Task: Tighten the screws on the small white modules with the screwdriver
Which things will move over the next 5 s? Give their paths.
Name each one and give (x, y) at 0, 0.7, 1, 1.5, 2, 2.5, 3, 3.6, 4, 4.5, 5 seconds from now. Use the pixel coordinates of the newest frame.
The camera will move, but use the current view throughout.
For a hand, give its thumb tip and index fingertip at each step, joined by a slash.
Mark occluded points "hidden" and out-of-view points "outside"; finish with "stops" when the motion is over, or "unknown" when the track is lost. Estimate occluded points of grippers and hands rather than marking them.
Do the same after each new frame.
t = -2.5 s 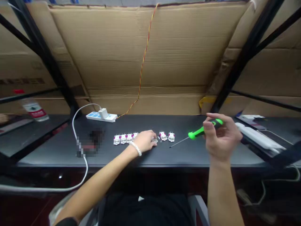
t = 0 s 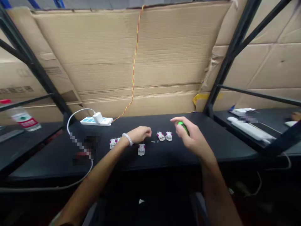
green and black screwdriver: (182, 127) (157, 142) (156, 141) (156, 145) (156, 145) (155, 147) (156, 152) (154, 151) (150, 148) (148, 150) (146, 152)
left hand: (148, 135)/(149, 138) (144, 140)/(145, 142) (144, 140)/(145, 143) (142, 139)/(145, 141) (141, 140)/(146, 142) (145, 140)/(145, 141) (147, 145)/(144, 147) (141, 147)/(145, 150) (139, 146)/(142, 150) (140, 149)/(140, 152) (139, 149)/(140, 153)
right hand: (174, 126)/(170, 123) (155, 141)/(155, 143) (154, 142)/(153, 143) (148, 141)/(147, 144) (148, 141)/(147, 144) (148, 143)/(146, 145) (150, 148)/(146, 149) (148, 152)/(145, 152) (144, 151)/(143, 151) (143, 152)/(141, 153) (142, 153)/(140, 154)

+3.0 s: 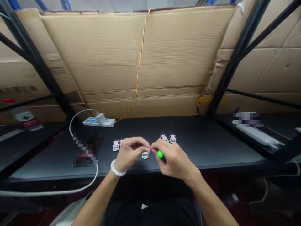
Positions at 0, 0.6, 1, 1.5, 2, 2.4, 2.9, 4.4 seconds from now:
green and black screwdriver: (161, 156) (158, 154) (155, 151) (152, 153) stops
left hand: (153, 148)/(149, 150) (146, 150)/(150, 153) (143, 149)/(146, 153) (144, 151)/(144, 155) (143, 151)/(143, 155) (143, 152)/(144, 156) (143, 152)/(145, 156) (145, 155)/(146, 156)
right hand: (155, 152)/(151, 152) (153, 155)/(149, 156) (148, 154)/(147, 155) (146, 155)/(145, 156) (146, 156)/(144, 157) (145, 156)/(144, 157) (146, 155)/(144, 156) (149, 156)/(146, 158)

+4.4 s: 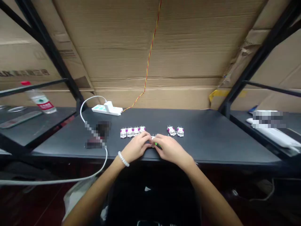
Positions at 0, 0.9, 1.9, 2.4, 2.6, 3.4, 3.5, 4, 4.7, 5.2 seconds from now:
green and black screwdriver: (157, 145) (182, 128) (161, 126) stops
right hand: (155, 145)/(152, 147) (182, 124)/(185, 111) (158, 126)/(160, 108) (155, 127)/(157, 108) (158, 124)/(156, 106) (158, 120)/(155, 112) (162, 119)/(154, 109) (155, 122)/(155, 107) (160, 119)/(153, 108) (158, 121)/(154, 111)

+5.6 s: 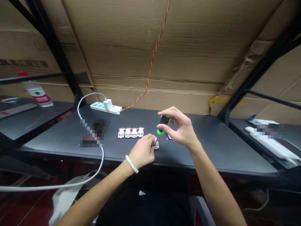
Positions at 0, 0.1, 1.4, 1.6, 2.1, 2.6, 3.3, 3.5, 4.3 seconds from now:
right hand: (158, 126)/(157, 115) (158, 127)/(156, 114) (154, 129)/(156, 118) (162, 125)/(156, 113) (162, 121)/(156, 111) (161, 122)/(156, 111) (159, 121)/(154, 110) (162, 121)/(156, 109) (155, 123)/(153, 113)

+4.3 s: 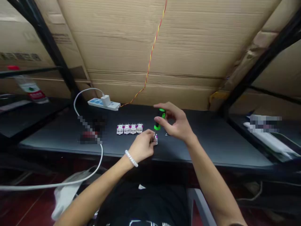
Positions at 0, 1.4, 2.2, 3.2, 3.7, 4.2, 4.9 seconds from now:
green and black screwdriver: (159, 124) (159, 124) (157, 124) (157, 124) (178, 123) (217, 126) (222, 126)
left hand: (153, 143)/(155, 145) (151, 145)/(155, 145) (153, 144)/(155, 144) (153, 144)/(155, 145) (154, 145)/(154, 147) (163, 135)/(167, 139) (162, 136)/(165, 139)
right hand: (154, 119)/(152, 109) (162, 120)/(155, 106) (157, 119)/(150, 107) (156, 121)/(152, 110) (182, 119)/(188, 104) (228, 120)/(245, 106) (231, 121)/(251, 107)

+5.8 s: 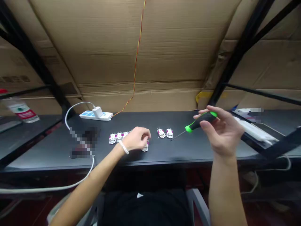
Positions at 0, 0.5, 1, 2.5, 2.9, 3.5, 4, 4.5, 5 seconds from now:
green and black screwdriver: (194, 126) (189, 127) (186, 129) (159, 133) (154, 132) (151, 132) (149, 132) stops
left hand: (145, 139)/(149, 140) (144, 143)/(145, 148) (145, 145)/(146, 150) (148, 148)/(148, 152) stops
right hand: (198, 121)/(207, 108) (192, 123)/(200, 109) (189, 125)/(196, 110) (161, 132)/(162, 116) (156, 130)/(154, 113) (147, 132)/(145, 119) (143, 131)/(143, 119) (143, 132)/(142, 119) (148, 127)/(141, 117)

